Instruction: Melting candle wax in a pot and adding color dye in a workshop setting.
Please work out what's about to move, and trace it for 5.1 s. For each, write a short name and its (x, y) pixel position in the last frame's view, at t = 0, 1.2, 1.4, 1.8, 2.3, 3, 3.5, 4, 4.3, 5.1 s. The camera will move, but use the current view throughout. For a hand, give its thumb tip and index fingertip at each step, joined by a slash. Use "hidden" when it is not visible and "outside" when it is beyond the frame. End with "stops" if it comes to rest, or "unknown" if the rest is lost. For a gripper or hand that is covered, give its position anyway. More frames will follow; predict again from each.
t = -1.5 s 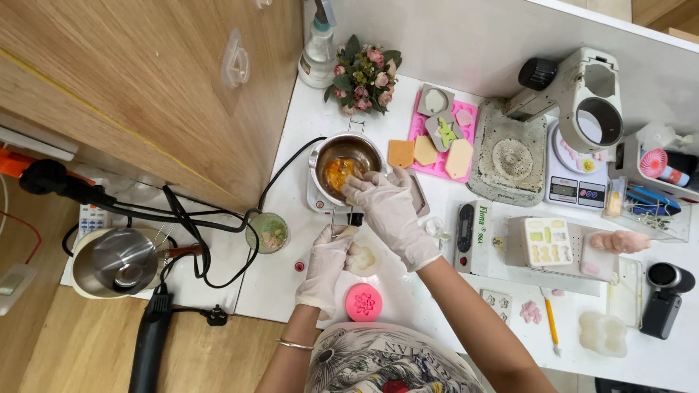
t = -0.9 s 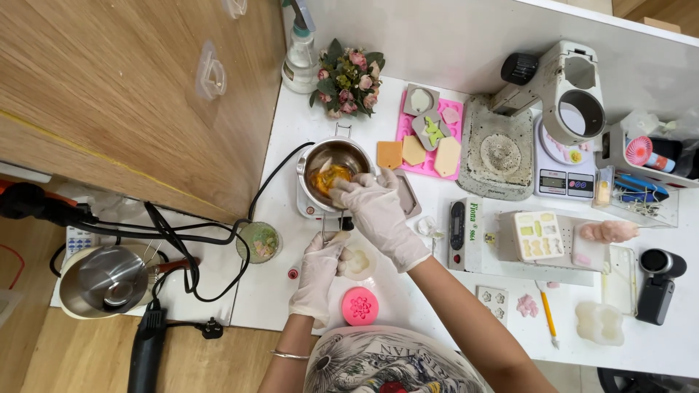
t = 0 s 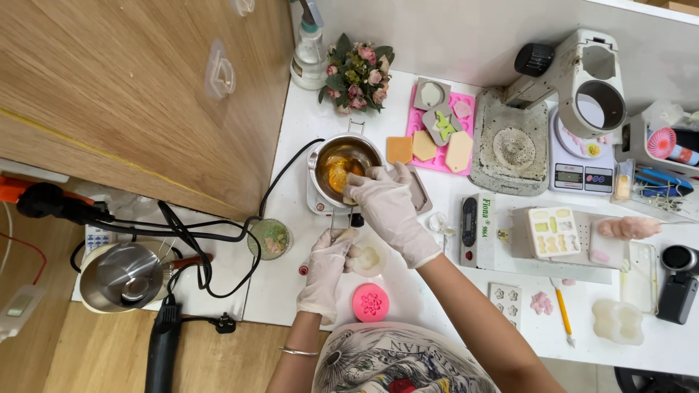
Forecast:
gold stirring spoon: (346, 182) (357, 185) (352, 183) (343, 187) (354, 187) (371, 186) (374, 195) (387, 189) (390, 174) (391, 165)
small dye bottle with red neck: (304, 270) (304, 270) (304, 270) (304, 270) (304, 270) (299, 273) (290, 271) (314, 189) (323, 170) (337, 156)
left hand: (350, 234)/(352, 238) (352, 234)/(354, 239) (350, 235)/(354, 239) (351, 235)/(355, 239) (351, 235)/(352, 241) (312, 273)/(298, 264) (303, 279)/(292, 263) (323, 203)/(313, 183) (332, 183)/(322, 159) (332, 164)/(340, 147)
right hand: (357, 198)/(346, 194) (357, 214)/(348, 207) (355, 200)/(347, 194) (351, 210)/(337, 202) (351, 203)/(345, 203) (389, 182)/(377, 176) (383, 207)/(377, 193) (407, 190)/(393, 184) (435, 163)/(406, 165) (438, 150)/(408, 155)

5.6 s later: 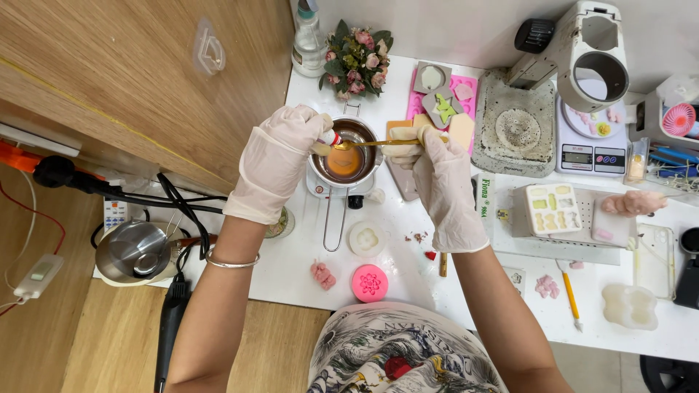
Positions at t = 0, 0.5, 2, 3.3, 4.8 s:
gold stirring spoon: (384, 143) (384, 143) (364, 153) (364, 144) (370, 143)
small dye bottle with red neck: (328, 135) (328, 134) (289, 264) stops
left hand: (319, 143)/(326, 127) (325, 148)/(326, 126) (302, 268)/(289, 253) (313, 244)/(323, 229) (358, 211)/(368, 225)
right hand: (429, 127)/(398, 134) (429, 126)/(399, 132) (374, 138)/(368, 142) (376, 129)/(368, 136) (380, 127)/(375, 133)

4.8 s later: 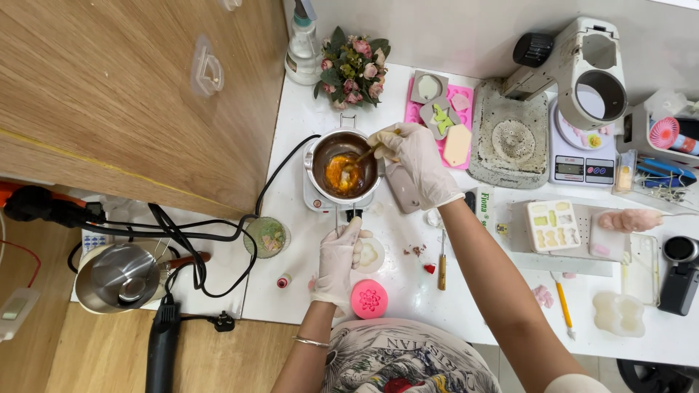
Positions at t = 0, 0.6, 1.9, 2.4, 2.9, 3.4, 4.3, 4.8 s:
right hand: (379, 136)/(373, 141) (374, 142)/(368, 152) (386, 132)/(377, 138) (381, 139)/(372, 144) (372, 150)/(363, 155) (373, 149)/(364, 155) (373, 148)/(363, 148) (368, 154)/(359, 152)

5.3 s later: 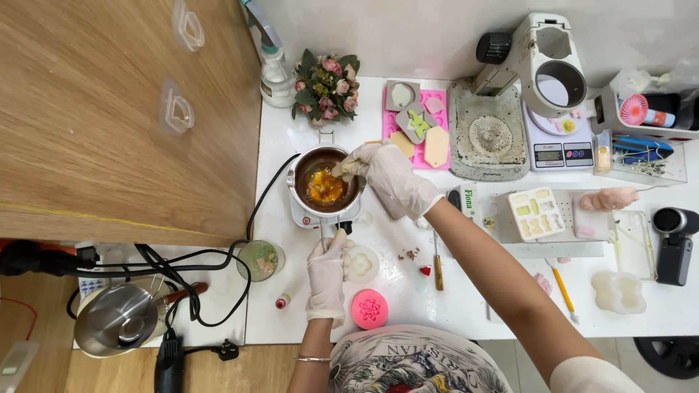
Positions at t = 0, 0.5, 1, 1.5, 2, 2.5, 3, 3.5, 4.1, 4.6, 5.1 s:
right hand: (345, 168)/(341, 170) (345, 170)/(340, 172) (349, 163)/(347, 166) (354, 161)/(348, 164) (355, 156)/(349, 158) (354, 156)/(346, 161) (354, 154)/(348, 156) (350, 159)/(343, 157) (345, 165)/(342, 170) (350, 162)/(345, 165) (339, 170)/(338, 176)

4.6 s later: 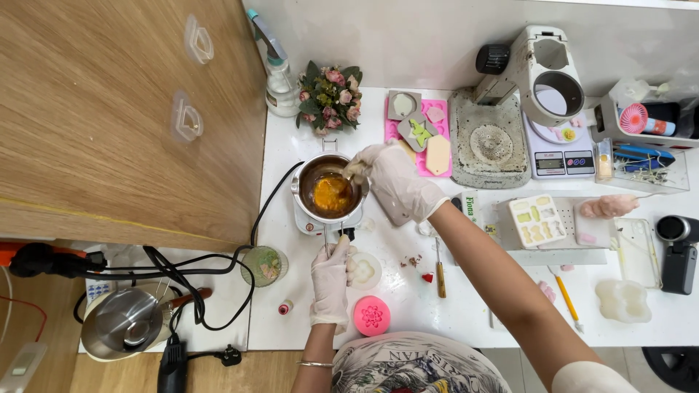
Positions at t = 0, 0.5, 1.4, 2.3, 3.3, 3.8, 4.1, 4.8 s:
gold stirring spoon: (348, 179) (343, 182) (334, 175) (342, 173) (337, 171) (340, 173) (342, 177) (375, 168)
right hand: (352, 171)/(347, 173) (341, 178)/(340, 184) (337, 180)/(331, 177) (351, 164)/(345, 167) (342, 160)/(338, 168) (340, 168)/(338, 176) (346, 158)/(343, 165) (391, 155)/(386, 155)

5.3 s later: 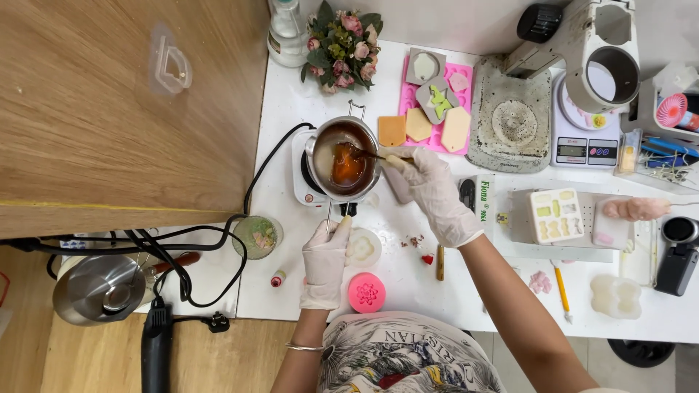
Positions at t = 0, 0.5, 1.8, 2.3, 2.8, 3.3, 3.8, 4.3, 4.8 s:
gold stirring spoon: (387, 158) (387, 157) (384, 151) (386, 148) (380, 153) (379, 142) (378, 142) (378, 150) (378, 143)
right hand: (395, 162)/(389, 153) (398, 152)/(388, 154) (395, 142)/(389, 145) (397, 136)/(390, 140) (388, 138)/(380, 146) (391, 130)/(383, 134) (387, 132)/(380, 134) (385, 136)/(378, 143) (390, 134)/(385, 138)

